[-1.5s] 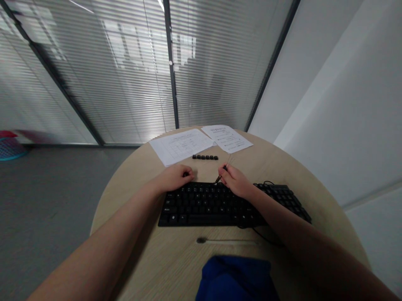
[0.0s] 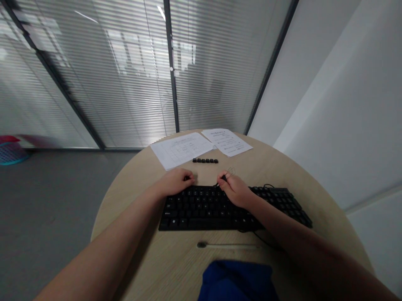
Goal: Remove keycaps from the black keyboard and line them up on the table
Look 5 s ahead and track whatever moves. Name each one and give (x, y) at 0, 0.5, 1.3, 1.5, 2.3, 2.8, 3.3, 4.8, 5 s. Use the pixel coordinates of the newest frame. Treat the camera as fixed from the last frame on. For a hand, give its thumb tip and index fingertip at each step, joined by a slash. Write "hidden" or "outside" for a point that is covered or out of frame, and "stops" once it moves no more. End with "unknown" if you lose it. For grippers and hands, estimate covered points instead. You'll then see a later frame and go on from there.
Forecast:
keycap puller with black handle: (224, 177) (224, 178) (229, 174) (226, 179) (219, 189) (222, 183) (233, 174) hidden hidden
black keycap: (214, 188) (214, 188) (217, 182) (213, 181) (204, 176) (203, 173) (196, 166) (229, 166) (228, 160)
left hand: (193, 181)/(192, 185) (194, 181)/(192, 185) (194, 182)/(192, 186) (195, 180)/(194, 183) (203, 179)/(199, 181) (202, 175)/(200, 177) (196, 168)/(192, 171) (204, 184)/(204, 188) (204, 186)/(204, 190)
right hand: (218, 180)/(218, 183) (219, 180)/(219, 183) (225, 174)/(223, 178) (219, 182)/(218, 182) (213, 191)/(211, 189) (217, 185)/(212, 183) (227, 172)/(223, 172) (230, 167)/(230, 165) (228, 162)/(229, 161)

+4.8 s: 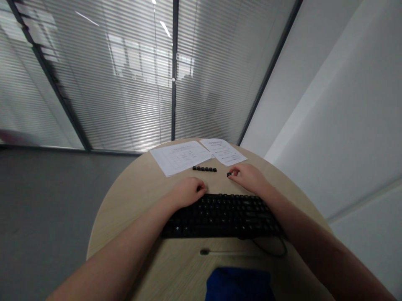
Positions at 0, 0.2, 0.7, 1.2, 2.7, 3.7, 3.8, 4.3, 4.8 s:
black keycap: (229, 175) (226, 169) (218, 170) stops
right hand: (230, 176)/(229, 174) (226, 171)/(227, 170) (220, 171)/(219, 169) (220, 172)/(219, 169) (233, 175)/(228, 182) (228, 182)/(227, 191) (226, 184)/(227, 192) (226, 187)/(227, 193) (227, 189)/(227, 194)

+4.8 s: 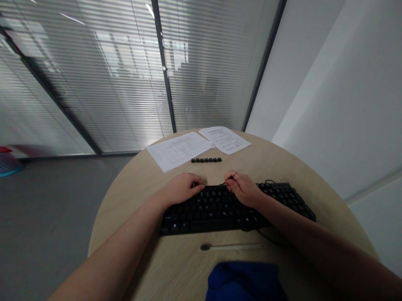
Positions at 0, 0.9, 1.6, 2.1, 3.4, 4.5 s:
keycap puller with black handle: (231, 178) (232, 176) (228, 188) (229, 183) hidden hidden
black keycap: (221, 186) (220, 185) (212, 177) (203, 175) (228, 166) (224, 159)
left hand: (204, 187)/(203, 190) (203, 188)/(204, 190) (210, 180)/(209, 182) (203, 176)/(200, 180) (205, 180)/(205, 182) (201, 183)/(204, 182)
right hand: (226, 180)/(227, 185) (230, 175)/(229, 181) (221, 194)/(220, 191) (222, 187)/(222, 186) (230, 170)/(230, 166) (227, 161)/(226, 159)

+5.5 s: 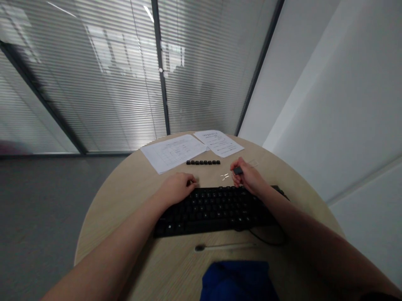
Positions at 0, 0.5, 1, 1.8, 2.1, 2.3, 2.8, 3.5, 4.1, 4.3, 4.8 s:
keycap puller with black handle: (237, 171) (233, 170) (235, 171) (231, 174) (230, 175) stops
right hand: (239, 157)/(232, 169) (232, 166)/(226, 169) (229, 171)/(228, 172) (229, 172)/(228, 178) (228, 173)/(227, 179) (228, 172)/(228, 179) (228, 173)/(227, 181) (226, 179)/(226, 183) stops

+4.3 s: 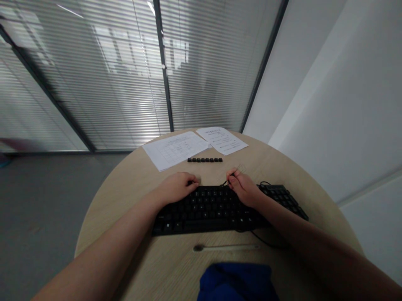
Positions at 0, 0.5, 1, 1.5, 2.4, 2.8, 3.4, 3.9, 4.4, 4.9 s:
keycap puller with black handle: (232, 176) (233, 177) (234, 177) (227, 193) (225, 191) (236, 180) (226, 188) (228, 187) hidden hidden
black keycap: (221, 187) (221, 187) (220, 180) (212, 178) (206, 179) (199, 168) (214, 183) (219, 183) (227, 160) (224, 159)
left hand: (198, 185)/(197, 188) (198, 185)/(198, 189) (199, 185)/(200, 186) (211, 182)/(208, 184) (205, 181)/(202, 185) (199, 171)/(195, 176) (215, 187)/(211, 189) (206, 186)/(207, 185) (204, 187)/(206, 189) (204, 188)/(206, 189)
right hand: (229, 178)/(228, 182) (229, 179)/(228, 182) (230, 179)/(229, 180) (222, 197)/(220, 194) (219, 195)/(217, 191) (230, 181)/(227, 182) (221, 191)/(219, 183) (222, 186)/(222, 183) (229, 162)/(229, 160) (226, 161)/(226, 159)

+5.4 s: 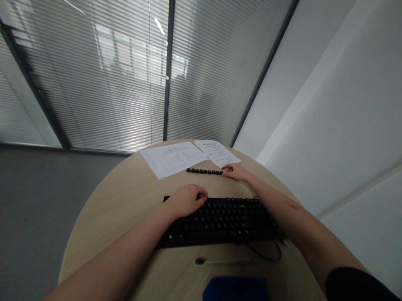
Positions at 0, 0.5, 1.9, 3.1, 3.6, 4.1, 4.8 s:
keycap puller with black handle: hidden (256, 174) (243, 188) (240, 188) (239, 188) (238, 191) (242, 191)
left hand: (205, 199)/(206, 200) (206, 199)/(206, 201) (189, 193)/(187, 196) (192, 197)/(190, 199) stops
right hand: (223, 175)/(222, 170) (257, 163)/(247, 168) (238, 187)/(236, 190) (235, 189)/(234, 191) (235, 189)/(234, 190) (233, 191)/(232, 192) (238, 191)/(236, 193)

